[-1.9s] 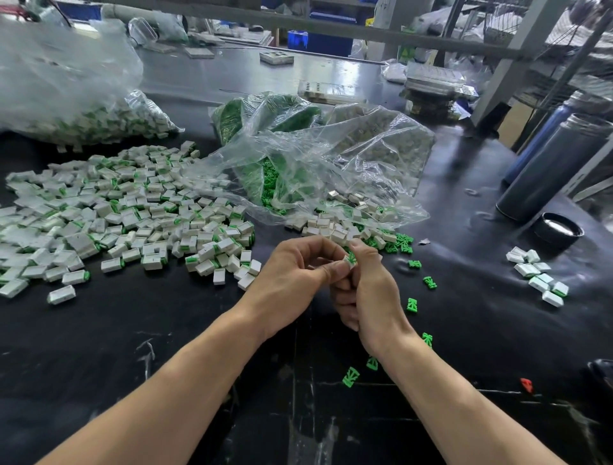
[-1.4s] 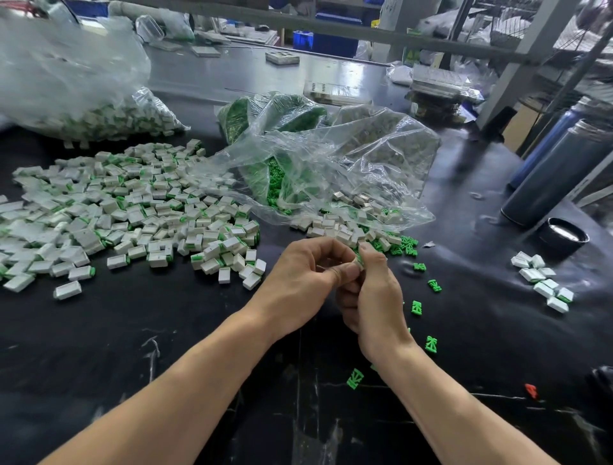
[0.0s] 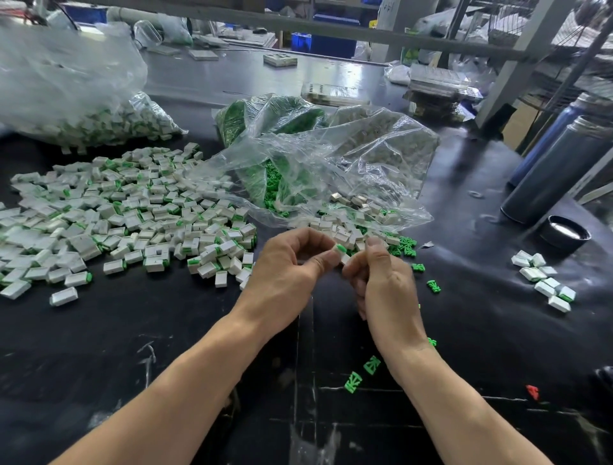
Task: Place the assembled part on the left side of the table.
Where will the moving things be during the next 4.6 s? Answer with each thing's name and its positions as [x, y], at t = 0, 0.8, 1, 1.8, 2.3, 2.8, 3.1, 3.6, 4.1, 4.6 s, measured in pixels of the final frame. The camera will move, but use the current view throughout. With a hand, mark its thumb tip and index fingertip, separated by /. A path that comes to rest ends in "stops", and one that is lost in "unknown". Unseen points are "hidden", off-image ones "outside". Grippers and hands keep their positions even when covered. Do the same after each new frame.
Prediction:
white plastic housing: hidden hidden hidden hidden [312, 276] [324, 251] [326, 254] [324, 254] [326, 257] [327, 259]
left hand: [337, 253]/[337, 253] [272, 260]/[266, 260] [302, 270]/[331, 238] [323, 268]/[333, 249] [324, 281]/[318, 266] [329, 260]/[331, 242] [332, 263]/[334, 244] [330, 261]/[331, 246] [333, 264]/[333, 250] [333, 268]/[332, 255]
right hand: [374, 235]/[342, 274] [379, 254]/[381, 267] [365, 259]/[363, 255] [350, 266]/[350, 262] [333, 269]/[339, 264] [351, 245]/[349, 248] [339, 252]/[342, 239] [340, 258]/[334, 245] [339, 258]/[334, 245] [341, 258]/[341, 253]

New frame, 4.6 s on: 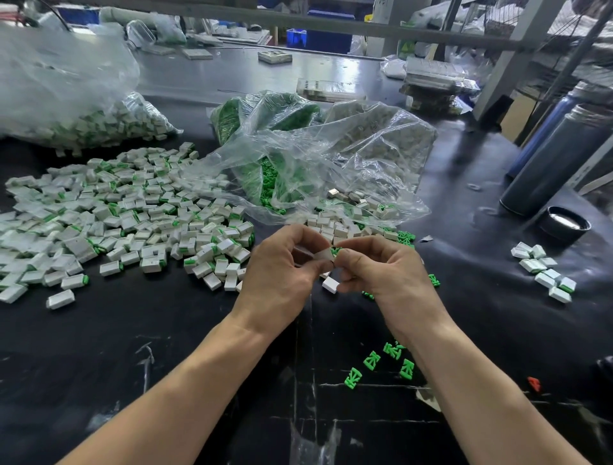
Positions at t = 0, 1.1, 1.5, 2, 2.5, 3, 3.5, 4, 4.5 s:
white plastic housing: [325, 255] [327, 262] [331, 255] [351, 262] [351, 263] [350, 263] [352, 261] hidden hidden
green plastic clip: [334, 252] [333, 259] [336, 251] [355, 258] [354, 260] [352, 259] [355, 257] hidden hidden
left hand: [331, 264]/[329, 251] [329, 269]/[337, 261] [330, 260]/[335, 256] [347, 265]/[349, 268] [350, 267]/[352, 269] [353, 266]/[352, 269] [352, 263]/[350, 264] [291, 261]/[287, 264] [279, 251]/[276, 255]
right hand: [338, 254]/[338, 249] [337, 263]/[332, 265] [344, 246]/[338, 254] [358, 232]/[340, 289] [364, 244]/[324, 257] [363, 250]/[325, 268] [366, 236]/[330, 282] [369, 232]/[366, 277] [351, 260]/[350, 257]

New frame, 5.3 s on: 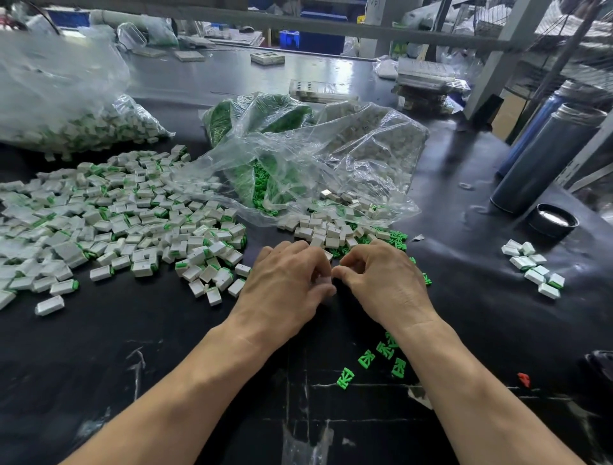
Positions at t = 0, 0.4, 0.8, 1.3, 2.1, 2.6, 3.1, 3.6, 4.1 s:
white plastic housing: [323, 281] [319, 254] [317, 241] [319, 243] [317, 246] [320, 248] [317, 260] [319, 260] [335, 255]
green plastic clip: hidden hidden [344, 242] [328, 240] [328, 246] [327, 244] [322, 257] [323, 258] [338, 250]
left hand: [338, 283]/[331, 272] [331, 261]/[328, 243] [320, 247]/[318, 227] [316, 240]/[320, 240] [325, 256]/[322, 236] [327, 249]/[323, 236] [320, 264]/[322, 254] [316, 265]/[324, 254] [333, 258]/[335, 257]
right hand: [329, 264]/[340, 265] [347, 249]/[348, 257] [353, 236]/[348, 238] [332, 247]/[333, 239] [334, 248]/[332, 245] [332, 247]/[331, 246] [327, 260]/[322, 259] [327, 264]/[321, 260] [347, 223]/[317, 282]

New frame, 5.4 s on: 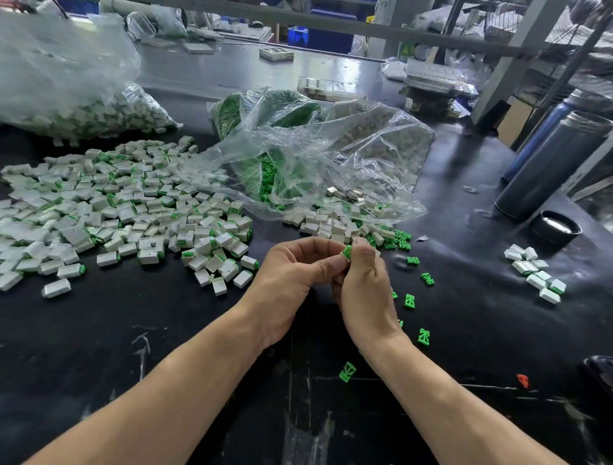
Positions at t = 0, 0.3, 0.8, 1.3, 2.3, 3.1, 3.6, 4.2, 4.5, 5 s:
white plastic housing: [323, 267] [323, 267] [323, 267] [323, 267] [323, 267] [319, 267] [321, 252] [326, 249] [333, 248] [334, 250]
green plastic clip: hidden hidden hidden hidden hidden hidden [356, 241] [347, 238] [336, 243] [337, 246]
left hand: [344, 262]/[348, 258] [344, 260]/[349, 257] [343, 260]/[346, 259] [345, 259]/[345, 258] [270, 259]/[267, 261] [327, 262]/[329, 252] [325, 258]/[330, 242] [335, 255]/[333, 251] [336, 257]/[346, 246] [337, 254]/[335, 254]
right hand: [356, 239]/[316, 258] [356, 239]/[319, 264] [354, 235]/[318, 256] [354, 235]/[318, 253] [376, 238]/[375, 255] [366, 249]/[370, 260] [356, 245]/[356, 239] [350, 238]/[345, 228] [338, 245]/[338, 233] [341, 248]/[339, 240]

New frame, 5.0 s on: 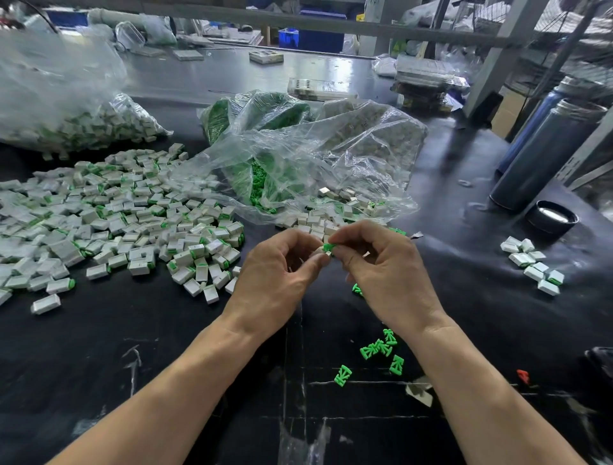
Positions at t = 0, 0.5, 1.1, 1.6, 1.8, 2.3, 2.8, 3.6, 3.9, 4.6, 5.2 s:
white plastic housing: [323, 252] [321, 252] [315, 265] [315, 270] [317, 258] [331, 253] [332, 255] [330, 259] [335, 255] hidden hidden
green plastic clip: [328, 247] [324, 249] [317, 262] [319, 257] [319, 255] [334, 249] [335, 252] [332, 256] [337, 253] hidden hidden
left hand: [328, 256]/[326, 256] [323, 258]/[326, 256] [315, 270]/[322, 269] [313, 274]/[323, 274] [315, 265]/[326, 261] [329, 258]/[333, 254] [339, 259]/[336, 256] [335, 263]/[335, 265] [342, 259]/[339, 261] [271, 256]/[272, 257] [290, 260]/[314, 216]
right hand: [332, 250]/[329, 242] [328, 249]/[327, 242] [324, 260]/[321, 263] [324, 268]/[320, 270] [325, 259]/[319, 259] [343, 222]/[314, 273] [339, 225]/[311, 273] [343, 242]/[312, 282] [344, 237]/[307, 258] [351, 236]/[348, 250] [364, 243]/[357, 240]

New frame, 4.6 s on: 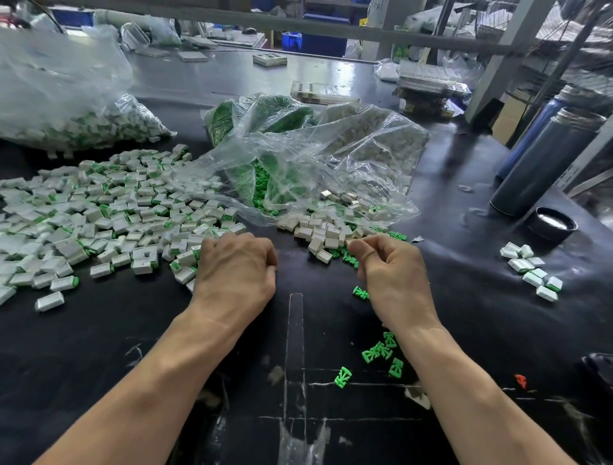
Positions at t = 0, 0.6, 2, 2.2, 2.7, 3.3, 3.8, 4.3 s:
white plastic housing: [315, 246] [315, 246] [315, 268] [316, 271] [317, 270] [320, 255] stops
green plastic clip: hidden hidden [351, 261] [351, 261] [343, 255] [332, 247] [330, 247] [326, 247]
left hand: [273, 258]/[274, 258] [291, 262]/[316, 219] [323, 266]/[320, 264] [322, 271]/[319, 266] [319, 275]/[316, 271] [330, 264]/[325, 247] [319, 259]/[327, 243] [324, 262]/[325, 253]
right hand: [352, 239]/[350, 253] [365, 246]/[358, 243] [368, 241]/[369, 230] [355, 250]/[355, 249] [351, 246]/[352, 248] [335, 245]/[339, 243] [332, 246]/[335, 242] [329, 246]/[333, 242]

